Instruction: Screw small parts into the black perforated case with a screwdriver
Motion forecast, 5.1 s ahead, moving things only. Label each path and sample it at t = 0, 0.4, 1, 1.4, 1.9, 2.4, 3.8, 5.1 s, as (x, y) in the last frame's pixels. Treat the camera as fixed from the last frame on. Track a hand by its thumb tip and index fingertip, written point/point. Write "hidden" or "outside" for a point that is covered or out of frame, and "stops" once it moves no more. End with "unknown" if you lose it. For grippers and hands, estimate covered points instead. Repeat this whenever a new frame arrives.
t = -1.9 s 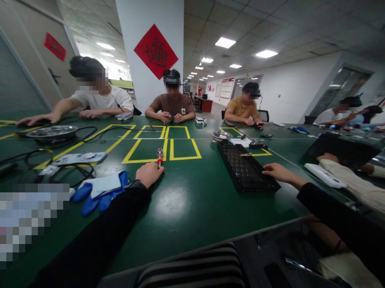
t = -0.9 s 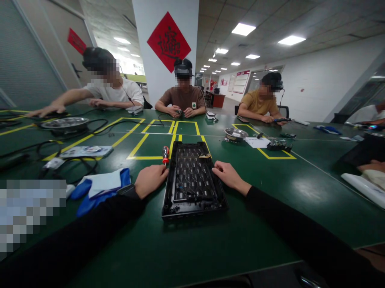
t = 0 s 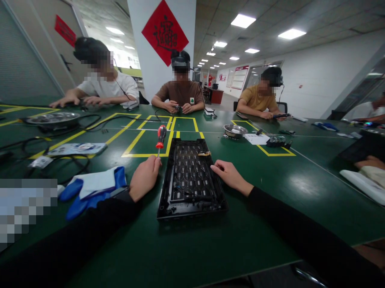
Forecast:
red and black screwdriver: (160, 142) (174, 136) (230, 160) (230, 167) (213, 166) (217, 164) (232, 160) (224, 173)
left hand: (160, 159)/(160, 167) (167, 161)/(165, 164) (171, 166)/(168, 166) (169, 169)/(163, 179) (169, 170)/(165, 179) (170, 171)/(165, 180) (169, 169)/(163, 178) (186, 172)/(186, 163)
right hand: (213, 167)/(218, 173) (213, 164)/(214, 159) (235, 149)/(230, 156) (231, 157)/(228, 165) (213, 168)/(209, 163) (216, 165)/(213, 161) (234, 156)/(229, 158) (224, 168)/(219, 174)

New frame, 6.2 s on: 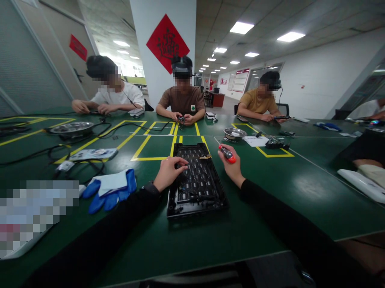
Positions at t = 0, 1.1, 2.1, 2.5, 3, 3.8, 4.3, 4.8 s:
red and black screwdriver: (224, 151) (218, 166) hidden hidden hidden hidden hidden hidden
small tan circuit board: (205, 157) (205, 157) (204, 159) (204, 159) (202, 158) (198, 165) (198, 170) (200, 172)
left hand: (187, 167)/(187, 164) (175, 166)/(177, 157) (173, 167)/(179, 160) (173, 166)/(179, 159) (174, 167)/(181, 161) (175, 163)/(180, 161) (189, 170)/(192, 161) (191, 175)/(196, 167)
right hand: (222, 153)/(223, 146) (222, 162)/(217, 155) (209, 168)/(204, 169) (205, 171)/(203, 168) (200, 173)/(196, 165) (206, 166)/(205, 160) (202, 170)/(203, 161) (201, 177)/(198, 167)

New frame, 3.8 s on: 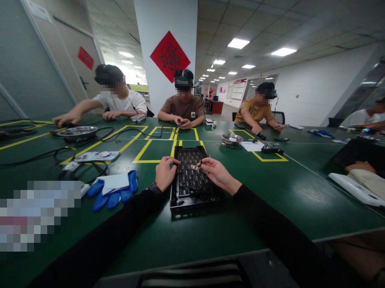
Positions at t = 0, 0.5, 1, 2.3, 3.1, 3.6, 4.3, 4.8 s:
small tan circuit board: (196, 166) (196, 171) (197, 173) (196, 170) (196, 172) (195, 170) (192, 173) (192, 172)
left hand: (175, 165)/(179, 163) (187, 171)/(191, 162) (189, 176)/(194, 168) (187, 171)/(194, 168) (187, 171)/(192, 170) (185, 171)/(191, 169) (193, 180)/(193, 173) (193, 178)/(193, 171)
right hand: (203, 167)/(202, 161) (200, 170)/(200, 162) (198, 176)/(196, 167) (200, 170)/(199, 166) (201, 171)/(199, 166) (199, 169)/(199, 164) (197, 170)/(198, 165) (201, 164)/(196, 169)

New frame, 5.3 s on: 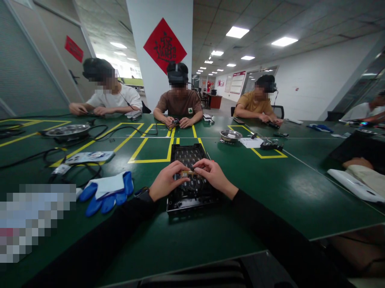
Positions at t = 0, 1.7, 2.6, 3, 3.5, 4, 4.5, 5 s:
small tan circuit board: (188, 173) (183, 205) stops
left hand: (189, 179)/(190, 172) (179, 168)/(174, 160) stops
right hand: (196, 169)/(194, 168) (193, 200)/(190, 200) stops

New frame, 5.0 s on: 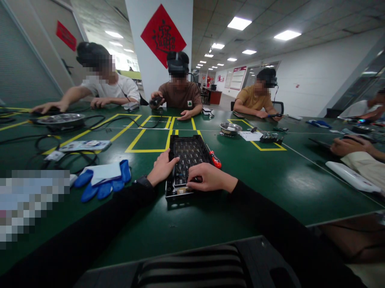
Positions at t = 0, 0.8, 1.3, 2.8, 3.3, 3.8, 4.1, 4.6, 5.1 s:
red and black screwdriver: (214, 158) (214, 158) (214, 158) (214, 158) (213, 160) (215, 154) (218, 144) (207, 149) (207, 151)
left hand: (177, 157)/(172, 150) (178, 157)/(173, 150) (177, 157)/(172, 150) (176, 157)/(178, 157) (174, 159)/(178, 156) (170, 158)/(174, 150) (170, 158)/(174, 150) (171, 157)/(175, 153) (173, 156)/(175, 154)
right hand: (190, 186)/(191, 186) (190, 187)/(190, 187) (189, 188)/(189, 185) (193, 172)/(188, 171) (210, 149)/(205, 145) (215, 156)/(216, 157) (218, 146)/(222, 144) (219, 144)/(219, 144) (219, 145)/(217, 145)

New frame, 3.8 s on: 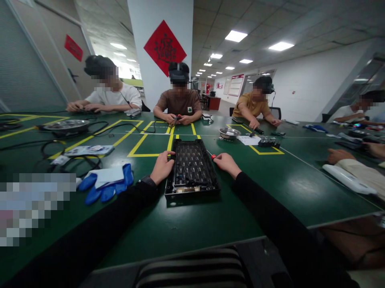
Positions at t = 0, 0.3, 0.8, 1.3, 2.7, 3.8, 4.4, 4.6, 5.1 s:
red and black screwdriver: (215, 158) (217, 148) (207, 153) (207, 155) (214, 150) hidden (208, 156) stops
left hand: (171, 162)/(175, 154) (171, 162)/(175, 154) (172, 161)/(176, 157) (174, 160)/(176, 158) (180, 162)/(179, 162) (184, 164)/(183, 162) (185, 170)/(186, 169) stops
right hand: (214, 160)/(216, 161) (217, 150)/(221, 148) (219, 148)/(218, 148) (219, 148)/(217, 149) (218, 152)/(221, 151) (193, 163)/(188, 159) (186, 170)/(184, 168) stops

